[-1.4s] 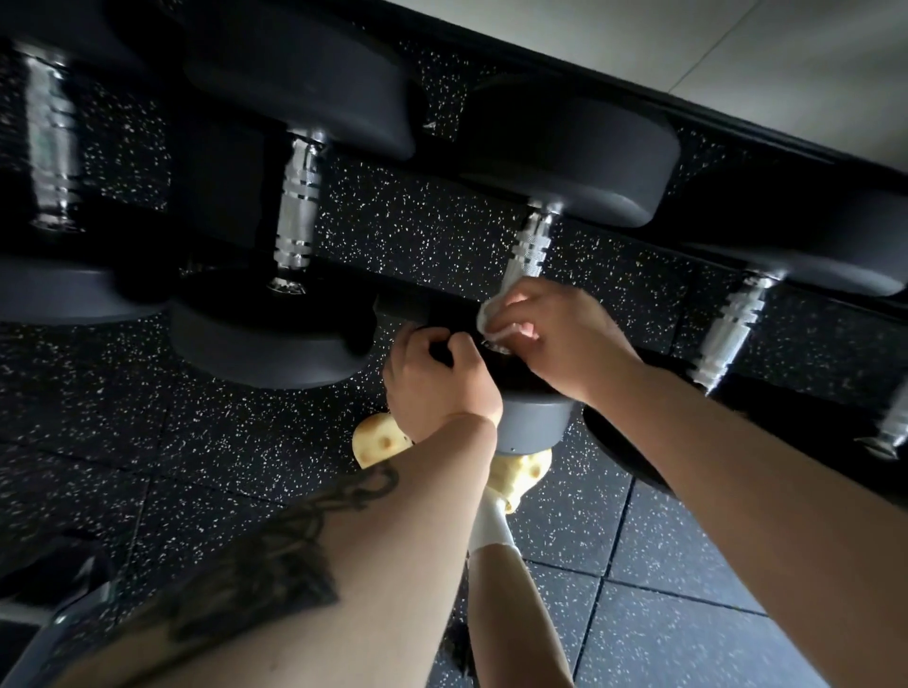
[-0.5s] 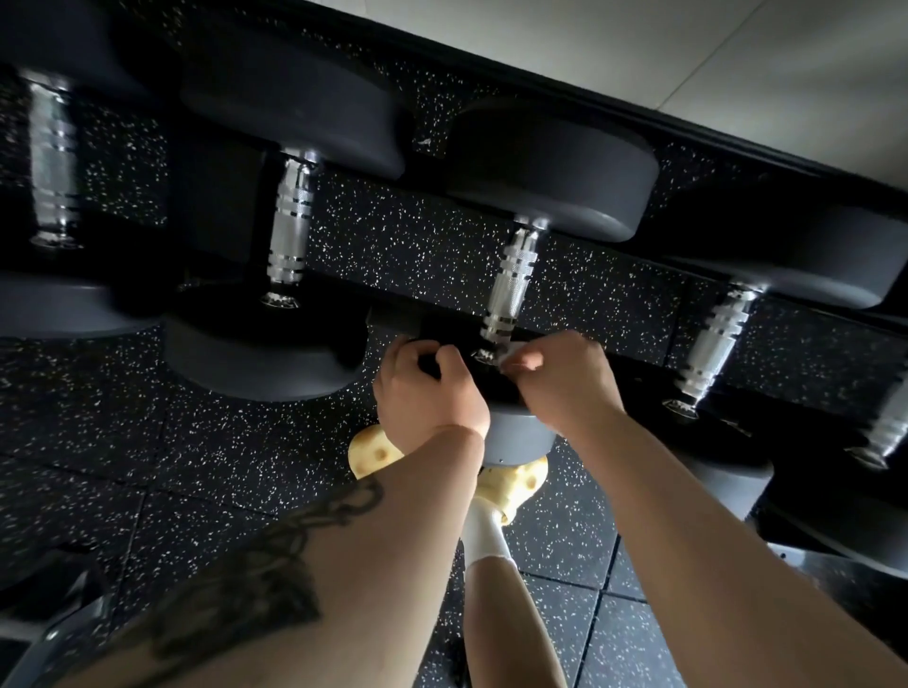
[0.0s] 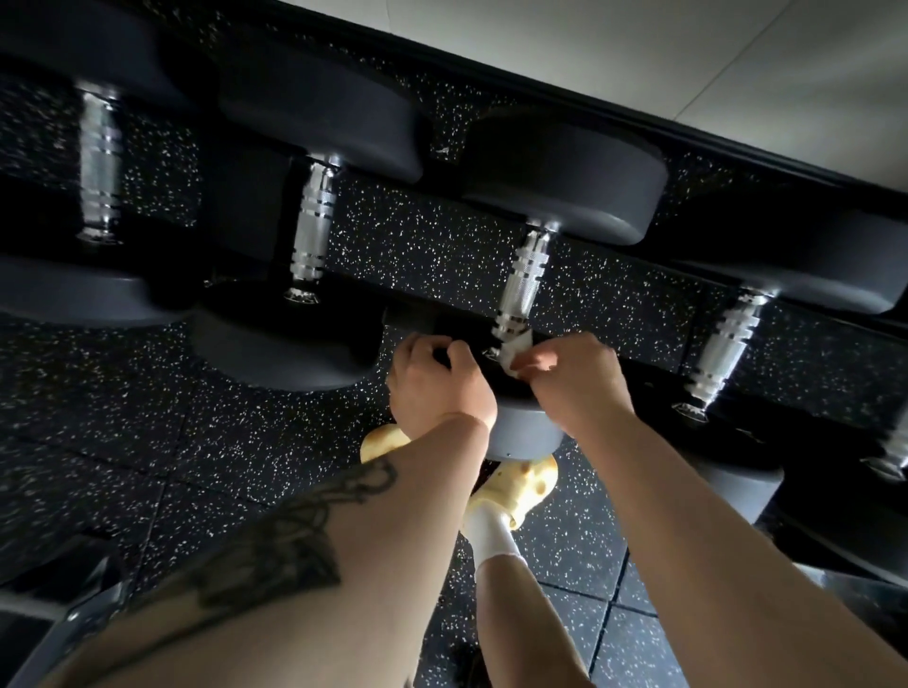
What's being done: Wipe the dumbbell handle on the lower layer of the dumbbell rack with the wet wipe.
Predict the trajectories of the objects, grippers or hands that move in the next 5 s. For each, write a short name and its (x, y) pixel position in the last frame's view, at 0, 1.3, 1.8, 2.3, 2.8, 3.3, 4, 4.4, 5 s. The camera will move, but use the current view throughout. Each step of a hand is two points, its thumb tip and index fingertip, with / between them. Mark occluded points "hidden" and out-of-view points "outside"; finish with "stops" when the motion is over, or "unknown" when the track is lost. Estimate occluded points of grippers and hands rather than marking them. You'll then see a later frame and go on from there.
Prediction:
white wet wipe: (515, 349) hidden (332, 295) (300, 274) (270, 269) (298, 282) (341, 221) (335, 176) (291, 182)
left hand: (449, 345)/(457, 344) (235, 276)/(261, 260) (233, 269)/(264, 266) (231, 274)/(265, 275) (227, 273)/(256, 271) (233, 275)/(246, 269) (219, 271)/(253, 272) (236, 277)/(257, 275) (234, 274)/(256, 271)
right hand: (527, 367)/(508, 359) (320, 285)/(328, 283) (327, 286)/(338, 286) (330, 284)/(334, 263) (257, 262)/(257, 252) (300, 286)/(298, 270) (328, 221)/(353, 209) (343, 193)/(341, 185) (307, 187)/(300, 173)

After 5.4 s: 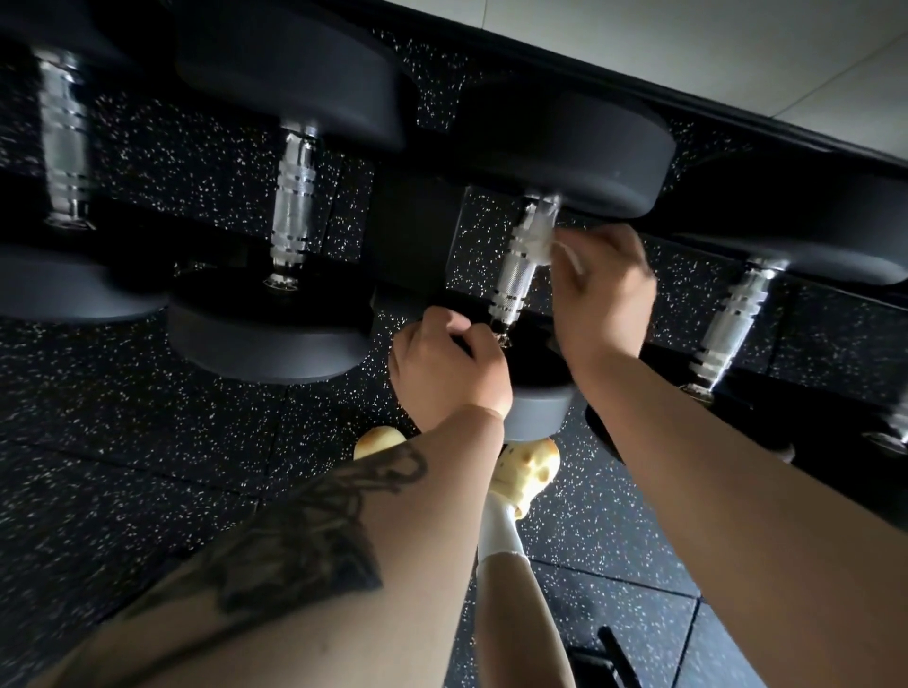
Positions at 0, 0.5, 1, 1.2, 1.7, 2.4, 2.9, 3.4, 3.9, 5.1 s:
white wet wipe: (536, 241) (553, 215) (552, 242) (533, 249) (482, 305) hidden hidden (541, 313) (552, 258) (519, 346)
right hand: (562, 256)/(554, 234) (562, 232)/(559, 221) (546, 227)/(548, 226) (547, 216)/(529, 223) (487, 316)/(477, 313) (516, 325)/(506, 318) (519, 336)/(498, 330) (529, 287)/(523, 283) (545, 227)/(533, 219) (523, 350)/(505, 341)

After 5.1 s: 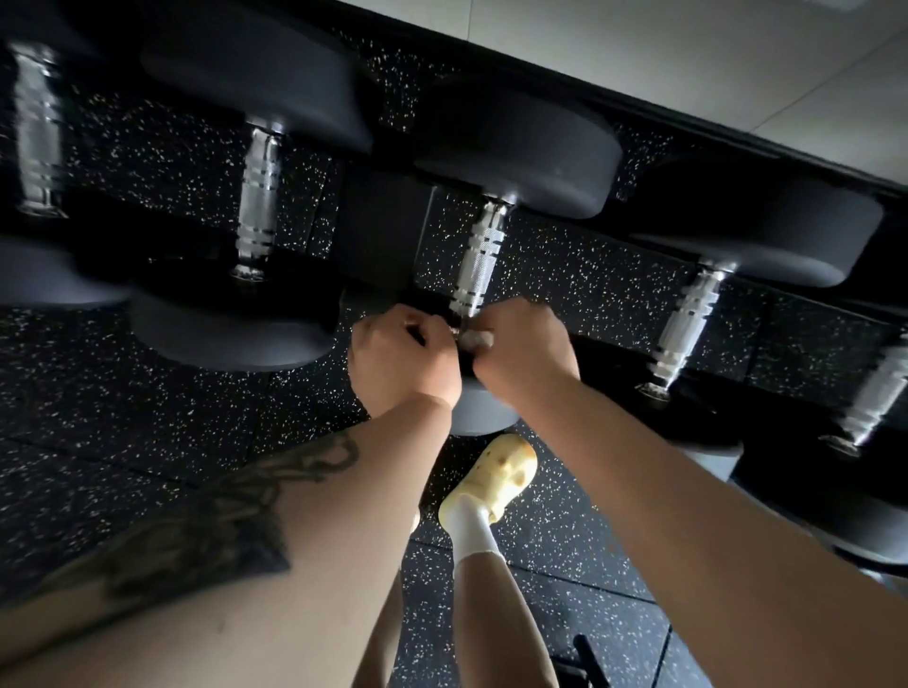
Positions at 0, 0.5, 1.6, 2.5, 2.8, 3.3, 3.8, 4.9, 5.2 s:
white wet wipe: (475, 340) (436, 249) (273, 259) (302, 252) (299, 237) (241, 256) (229, 269) (304, 253) (305, 173)
left hand: (420, 319)/(423, 310) (408, 319)/(396, 297) (160, 254)/(205, 254) (160, 259)/(169, 239) (177, 261)/(203, 247) (186, 270)/(207, 275) (171, 264)/(213, 270) (161, 269)/(201, 276) (162, 270)/(200, 274)
right hand: (479, 344)/(463, 336) (466, 258)/(441, 260) (278, 261)/(287, 265) (293, 259)/(303, 267) (289, 257)/(271, 247) (291, 270)/(262, 261) (233, 263)/(230, 257) (296, 270)/(304, 276) (276, 177)/(295, 165)

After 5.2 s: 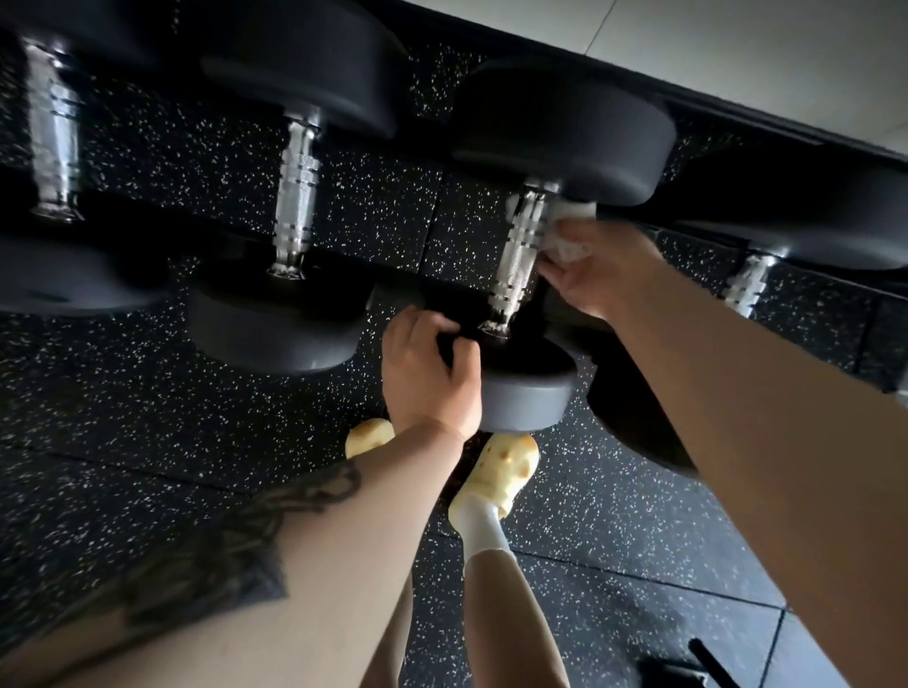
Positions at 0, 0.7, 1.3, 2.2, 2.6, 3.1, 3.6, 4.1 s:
white wet wipe: (565, 230) (567, 237) (505, 200) (505, 284) (525, 334) (529, 243) (509, 303) (522, 212)
right hand: (538, 236)/(545, 219) (555, 242)/(548, 236) (522, 251)/(496, 218) (528, 287)/(517, 272) (548, 335)/(502, 324) (551, 245)/(543, 231) (526, 296)/(509, 287) (540, 228)/(520, 210)

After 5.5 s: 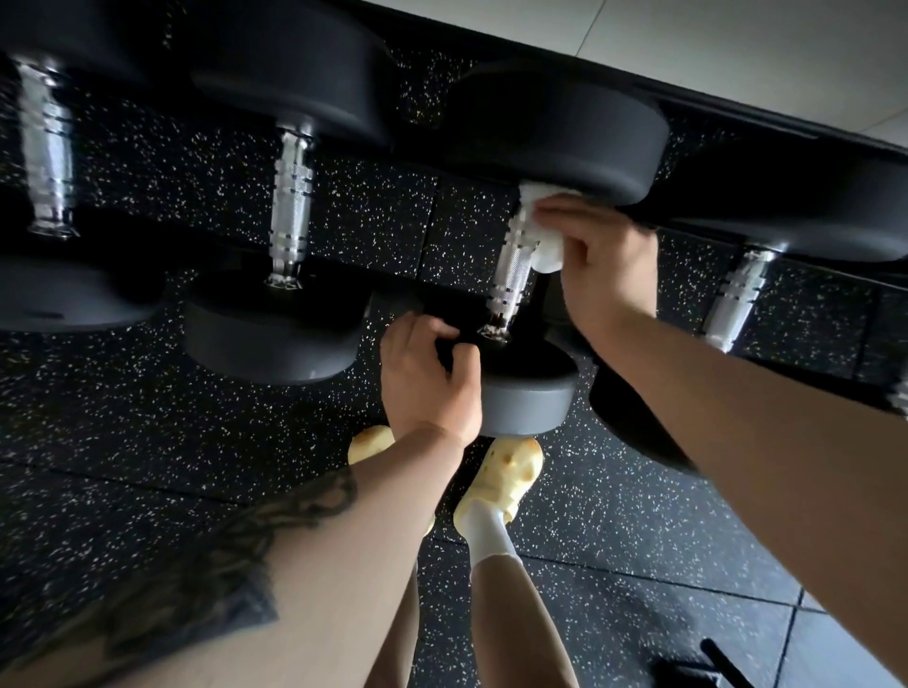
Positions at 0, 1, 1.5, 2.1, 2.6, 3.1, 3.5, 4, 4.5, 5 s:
white wet wipe: (542, 224) (488, 348) (468, 340) (346, 304) (251, 276) (255, 279) (305, 274) (251, 227) (269, 253) (271, 148)
left hand: (453, 346)/(456, 337) (457, 344)/(453, 341) (388, 322)/(391, 305) (227, 300)/(223, 268) (203, 278)/(233, 266) (209, 281)/(242, 271) (214, 284)/(245, 267) (205, 279)/(241, 267) (209, 279)/(242, 265) (214, 283)/(241, 265)
right hand: (572, 232)/(535, 207) (497, 339)/(483, 331) (482, 329)/(472, 326) (311, 268)/(316, 269) (266, 278)/(262, 276) (258, 275)/(270, 281) (302, 276)/(293, 270) (261, 249)/(254, 244) (289, 235)/(269, 233) (282, 171)/(270, 145)

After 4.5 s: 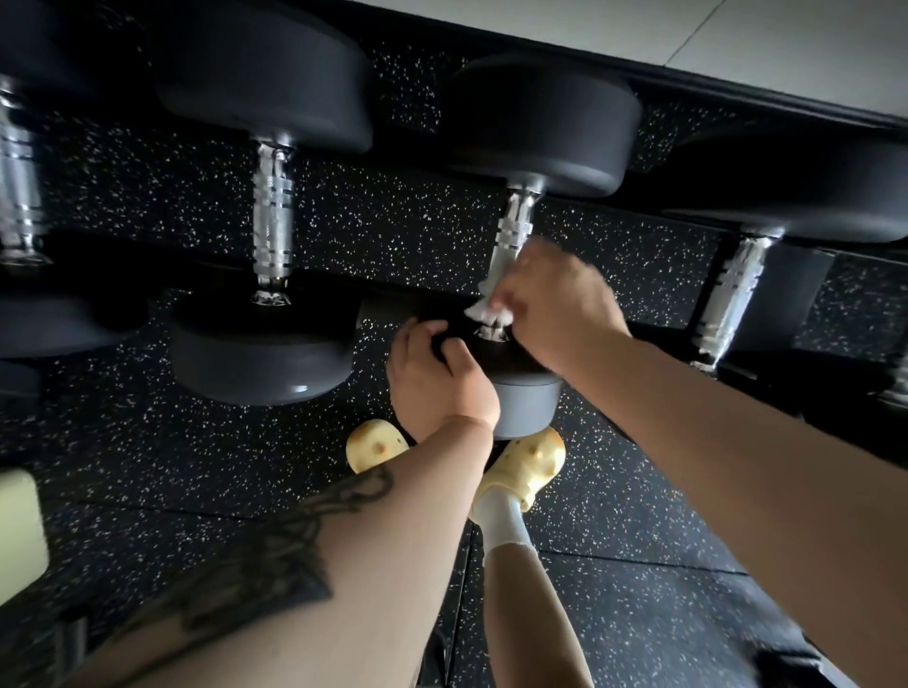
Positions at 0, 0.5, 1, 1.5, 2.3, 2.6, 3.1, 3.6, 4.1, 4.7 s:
white wet wipe: (490, 309) (509, 210) (503, 215) (490, 202) (491, 251) (523, 336) (519, 329) (504, 298) (502, 217) (508, 228)
right hand: (512, 290)/(489, 289) (522, 232)/(505, 206) (531, 210)/(500, 201) (508, 215)/(491, 204) (518, 276)/(491, 251) (513, 320)/(505, 314) (523, 315)/(525, 307) (539, 319)/(505, 299) (534, 218)/(508, 200) (531, 235)/(533, 215)

